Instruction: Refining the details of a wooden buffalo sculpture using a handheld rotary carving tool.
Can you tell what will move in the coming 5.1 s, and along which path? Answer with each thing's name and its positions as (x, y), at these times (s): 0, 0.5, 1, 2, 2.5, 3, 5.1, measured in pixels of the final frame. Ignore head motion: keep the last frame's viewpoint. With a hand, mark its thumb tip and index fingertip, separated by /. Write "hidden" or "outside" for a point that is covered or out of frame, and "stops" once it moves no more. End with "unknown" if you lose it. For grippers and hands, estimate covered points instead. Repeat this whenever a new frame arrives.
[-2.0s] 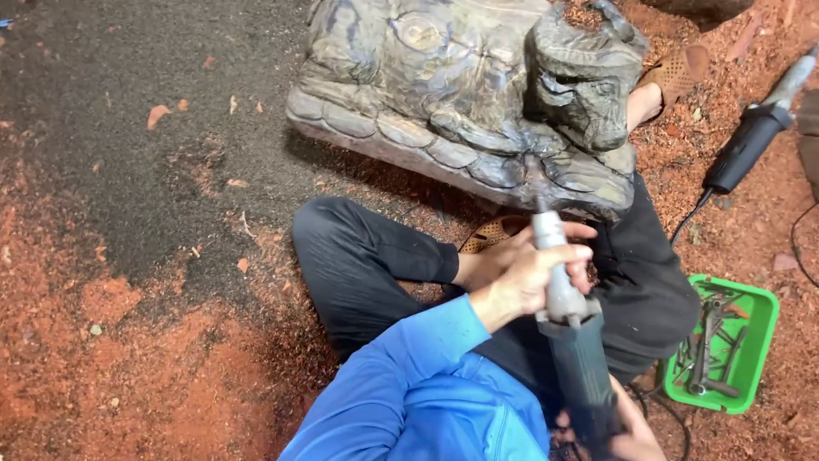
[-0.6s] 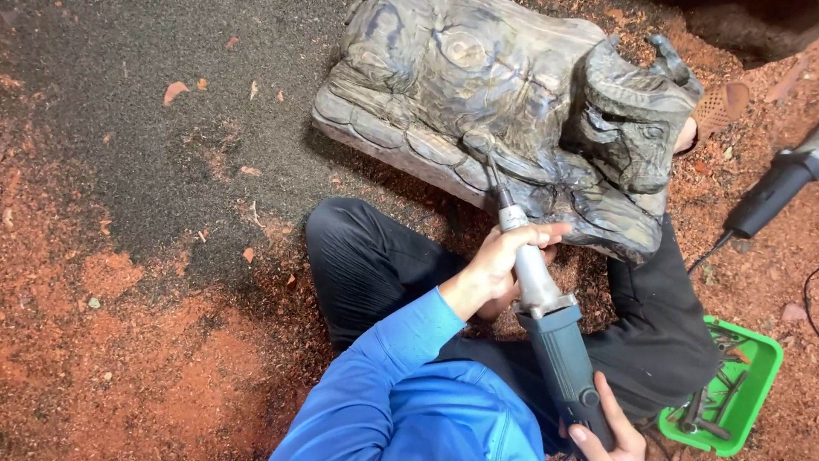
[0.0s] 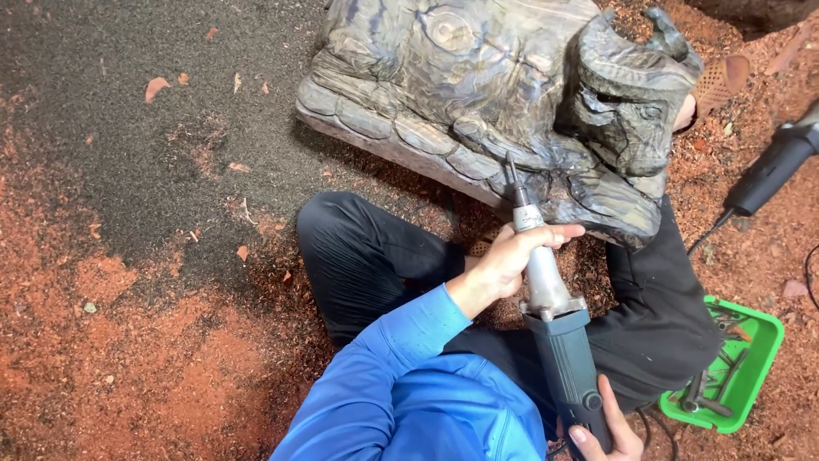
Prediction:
grey-blue rotary carving tool with silver neck: (557, 324) (579, 333) (604, 316) (649, 251) (672, 235) (685, 235) (691, 231)
left hand: (557, 242)/(576, 232) (590, 248)/(605, 241) (568, 231)/(588, 215) (569, 181)/(582, 178) (575, 172)/(594, 165) (580, 171)/(600, 166) (607, 164)/(611, 174)
right hand: (573, 434)/(603, 383) (586, 443)/(619, 392) (646, 436)/(671, 379) (770, 367)/(761, 282) (803, 344)/(789, 257) (816, 345)/(804, 252) unknown

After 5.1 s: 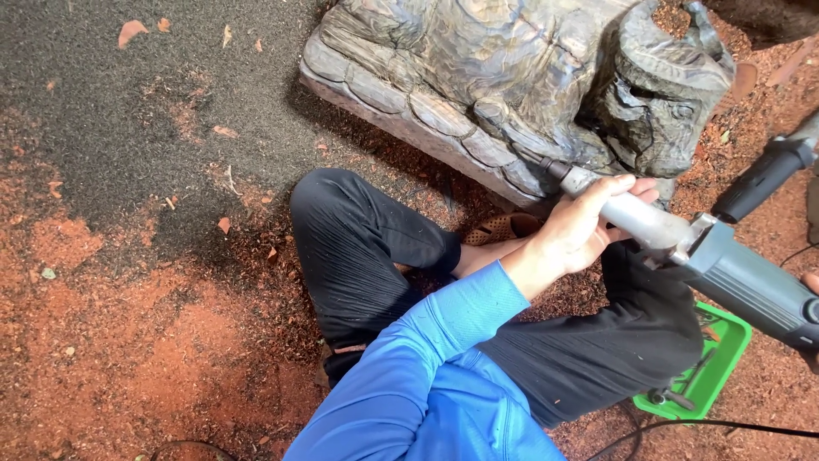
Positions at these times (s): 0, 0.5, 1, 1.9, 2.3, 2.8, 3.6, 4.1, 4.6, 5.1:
grey-blue rotary carving tool with silver neck: (704, 251) (707, 253) (680, 319) (618, 275) (621, 274) (627, 280) (623, 295) (623, 293) (640, 294) (643, 292)
left hand: (629, 175)/(628, 185) (628, 178)/(641, 183) (651, 233)/(670, 227) (642, 178)/(636, 189) (650, 180)/(651, 186) (647, 184)/(649, 191) (636, 200)/(634, 186) (631, 202)/(627, 189) (647, 196)/(647, 198) (638, 189)/(636, 187)

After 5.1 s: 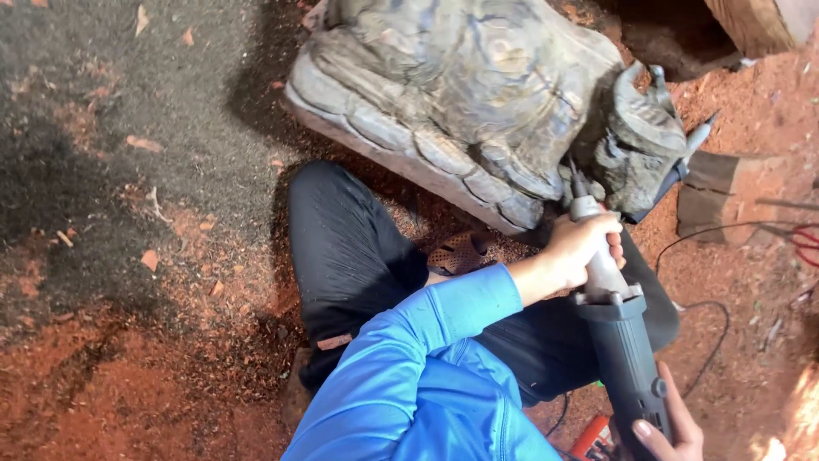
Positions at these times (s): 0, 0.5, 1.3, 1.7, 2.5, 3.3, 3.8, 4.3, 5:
grey-blue rotary carving tool with silver neck: (612, 310) (611, 312) (625, 325) (636, 329) (630, 327) (624, 329) (627, 326) (620, 326) (616, 319)
left hand: (616, 223)/(612, 220) (617, 231)/(609, 213) (630, 242)/(634, 229) (632, 244)/(639, 227) (626, 246)/(632, 230) (626, 245)/(629, 232) (619, 246)/(630, 227) (611, 244)/(623, 224) (624, 239)/(629, 231)
right hand: (640, 430)/(662, 373) (630, 436)/(649, 373) outside/(662, 396) outside/(677, 403) outside/(668, 397) outside/(659, 398) outside/(666, 397) outside/(663, 392) (634, 459)/(648, 388)

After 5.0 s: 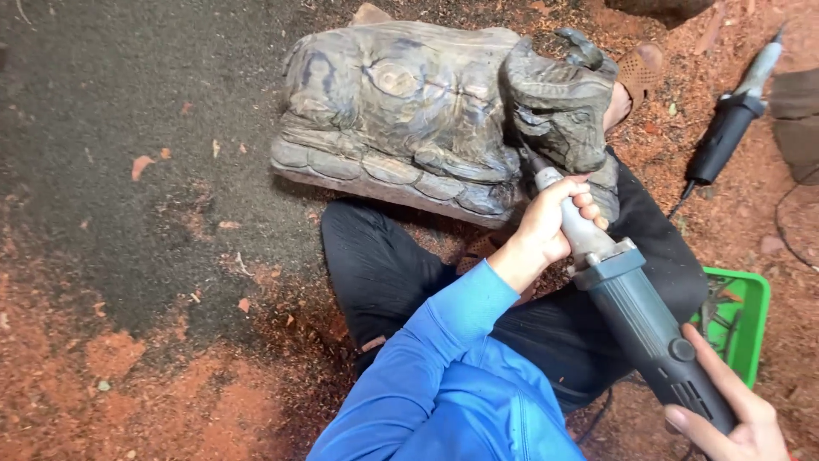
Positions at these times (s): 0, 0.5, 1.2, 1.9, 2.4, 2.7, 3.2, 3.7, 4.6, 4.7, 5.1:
grey-blue rotary carving tool with silver neck: (610, 270) (616, 283) (620, 306) (584, 337) (577, 325) (580, 315) (590, 313) (591, 317) (584, 333) (584, 333) (588, 301)
left hand: (578, 185)/(587, 177) (576, 201)/(580, 197) (576, 214)/(594, 201) (587, 247)/(606, 239) (607, 240)/(606, 242) (597, 226)/(600, 233) (605, 226)/(606, 228) (604, 229)/(606, 226) (598, 249)/(619, 237) (586, 250)/(604, 240) (588, 216)/(601, 218)
right hand: (687, 428)/(689, 343) (680, 422)/(733, 374) (652, 428)/(720, 381) (619, 363)/(598, 294) (590, 341)/(598, 283) (594, 331)/(596, 271) (606, 327)/(604, 269) (607, 329)/(604, 271) (604, 382)/(602, 300) (608, 410)/(598, 329) (600, 411)/(633, 333)

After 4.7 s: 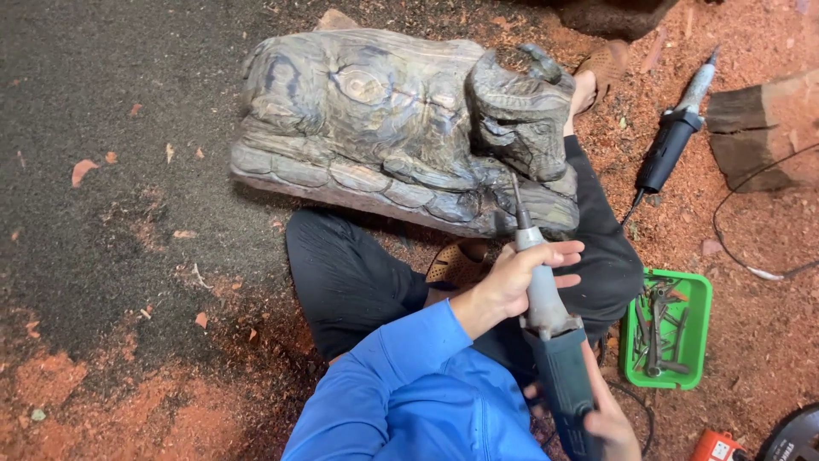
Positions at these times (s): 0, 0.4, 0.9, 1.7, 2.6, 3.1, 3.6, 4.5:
grey-blue rotary carving tool with silver neck: (555, 338) (558, 307) (557, 284) (575, 272) (557, 261) (557, 262) (564, 263) (565, 261)
left hand: (556, 257)/(572, 247) (557, 224)/(569, 226) (550, 198)/(559, 182) (561, 188)/(569, 174) (553, 176)/(560, 182) (548, 180)/(552, 185) (549, 177)/(553, 187) (540, 172)/(547, 176)
right hand: (580, 414)/(567, 333) (571, 414)/(599, 336) (576, 390)/(597, 311) (606, 380)/(621, 295) (569, 361)/(596, 282) (570, 363)/(604, 282) (590, 367)/(613, 283) (616, 387)/(628, 294)

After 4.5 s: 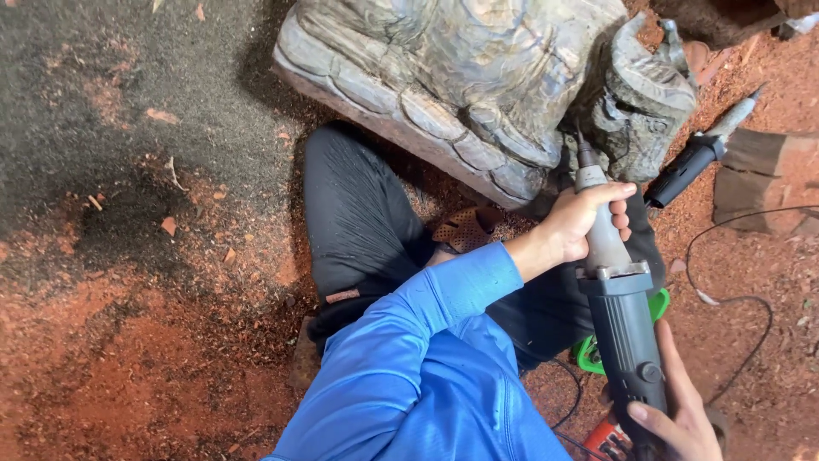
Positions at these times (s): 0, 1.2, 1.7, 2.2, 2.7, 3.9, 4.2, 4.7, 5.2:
left hand: (626, 187)/(628, 192) (629, 203)/(645, 195) (627, 197)/(646, 188) (624, 199)/(645, 190) (617, 199)/(641, 189) (616, 197)/(638, 194) (608, 197)/(631, 193) (625, 200)/(632, 193) (611, 176)/(603, 192)
right hand: (632, 412)/(659, 327) (632, 424)/(662, 352) (634, 417)/(665, 339) (632, 426)/(668, 349) (623, 425)/(658, 354) (641, 428)/(673, 345) (636, 427)/(665, 349) (689, 410)/(717, 387) (633, 407)/(701, 374)

